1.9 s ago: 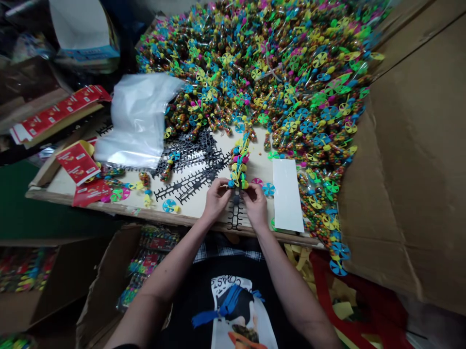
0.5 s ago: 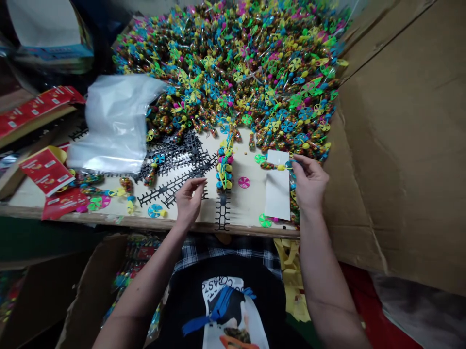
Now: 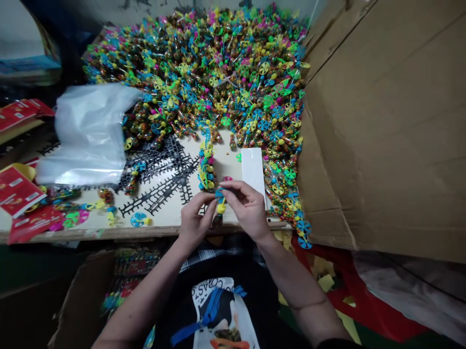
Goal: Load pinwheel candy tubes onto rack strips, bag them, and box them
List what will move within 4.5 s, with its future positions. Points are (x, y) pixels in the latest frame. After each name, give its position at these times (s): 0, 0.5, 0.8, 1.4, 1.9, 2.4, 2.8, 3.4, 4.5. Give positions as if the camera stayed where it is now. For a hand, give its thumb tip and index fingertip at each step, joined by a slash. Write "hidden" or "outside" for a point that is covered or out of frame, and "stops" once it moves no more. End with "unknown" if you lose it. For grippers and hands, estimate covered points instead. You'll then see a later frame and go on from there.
candy tube, blue pinwheel, yellow cap: (221, 206) (211, 201) (175, 192) (192, 195) (199, 195) (203, 195) stops
candy tube, yellow pinwheel, blue cap: hidden hidden (283, 182) (279, 181) (215, 195) stops
candy tube, green pinwheel, pink cap: hidden hidden hidden hidden hidden hidden hidden (191, 125) (174, 170)
candy tube, yellow pinwheel, blue cap: hidden hidden hidden hidden hidden hidden hidden (252, 116) (235, 194)
left hand: (216, 201)/(219, 200) (218, 210)/(216, 207) (187, 200)/(178, 197) (198, 199)/(196, 195) (202, 200)/(200, 197) (205, 202)/(204, 198) (183, 168)/(184, 167) (192, 110)/(196, 110) (183, 178)/(176, 170)
right hand: (223, 191)/(218, 185) (226, 184)/(219, 175) (290, 188)/(276, 184) (281, 182)/(276, 176) (215, 200)/(213, 196) (215, 202)/(210, 198) (253, 143)/(250, 141) (247, 113)/(247, 114) (231, 198)/(233, 192)

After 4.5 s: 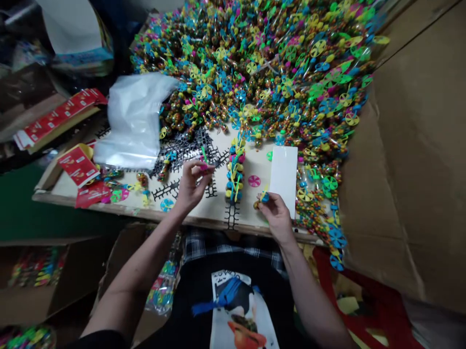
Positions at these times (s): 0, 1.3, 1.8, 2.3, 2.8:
candy tube, green pinwheel, pink cap: (203, 166) (228, 203) (231, 207) stops
candy tube, yellow pinwheel, blue cap: (263, 199) (238, 206) hidden hidden hidden
left hand: (211, 175)/(205, 166) (226, 208)/(228, 204) (191, 202)/(195, 194) (165, 188)/(168, 182) (168, 187)/(170, 182)
right hand: (258, 203)/(260, 196) (238, 209)/(236, 208) (267, 192)/(267, 187) (281, 120)/(277, 119) (233, 90)/(236, 74)

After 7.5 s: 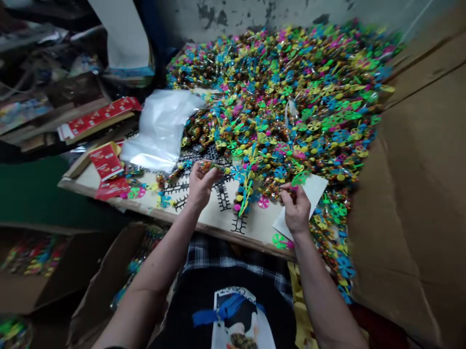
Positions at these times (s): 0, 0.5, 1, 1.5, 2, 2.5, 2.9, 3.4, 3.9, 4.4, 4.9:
candy tube, blue pinwheel, yellow cap: (213, 170) (211, 196) (212, 199) (229, 218) (229, 215) (230, 219) (236, 217) stops
candy tube, green pinwheel, pink cap: (292, 185) (267, 213) (260, 220) (249, 220) stops
candy tube, pink pinwheel, yellow cap: hidden hidden hidden hidden hidden hidden hidden hidden (299, 153) (323, 135) (309, 140)
left hand: (216, 168)/(208, 164) (209, 193)/(210, 179) (211, 199)/(216, 197) (232, 221)/(234, 215) (231, 219)/(230, 214) (230, 222)/(237, 217) (233, 220)/(236, 220) (227, 212)/(227, 206) (217, 198)/(219, 199) (216, 188)/(219, 189) (222, 186)/(225, 187)
right hand: (282, 190)/(280, 187) (261, 220)/(258, 210) (252, 224)/(255, 221) (245, 224)/(247, 220) (244, 224)/(247, 220) (245, 224)/(247, 220) (246, 223)/(246, 221) (273, 201)/(269, 197) (293, 162)/(288, 161) (314, 135)/(307, 137) (304, 145)/(298, 143)

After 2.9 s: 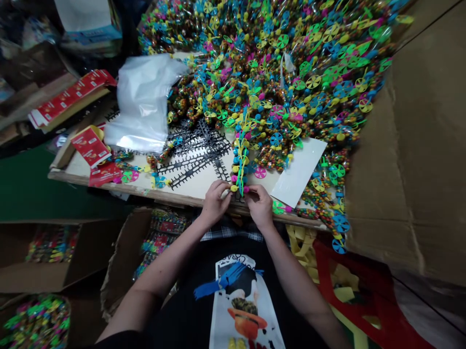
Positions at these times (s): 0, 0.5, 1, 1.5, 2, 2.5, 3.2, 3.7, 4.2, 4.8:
candy tube, pink pinwheel, yellow cap: hidden hidden (296, 113) (323, 87) (307, 98) (239, 169) (231, 198) (233, 200) stops
candy tube, pink pinwheel, green cap: hidden hidden hidden hidden (307, 93) (264, 170) (261, 204) (250, 204) (247, 201) (246, 201)
left hand: (230, 191)/(233, 191) (223, 184)/(223, 178) (212, 172)/(215, 172) (210, 161)/(213, 162) (215, 158)/(218, 159) (242, 184)/(244, 178) (231, 200)/(230, 198) (230, 203)/(231, 200) (235, 202)/(236, 202) (230, 197)/(230, 191)
right hand: (244, 193)/(243, 191) (270, 168)/(266, 166) (290, 125)/(284, 124) (312, 89)/(305, 93) (302, 105)/(295, 104) (239, 176)/(236, 162) (253, 202)/(256, 199) (246, 204)/(248, 202) (241, 203)/(243, 201) (281, 195)/(283, 186)

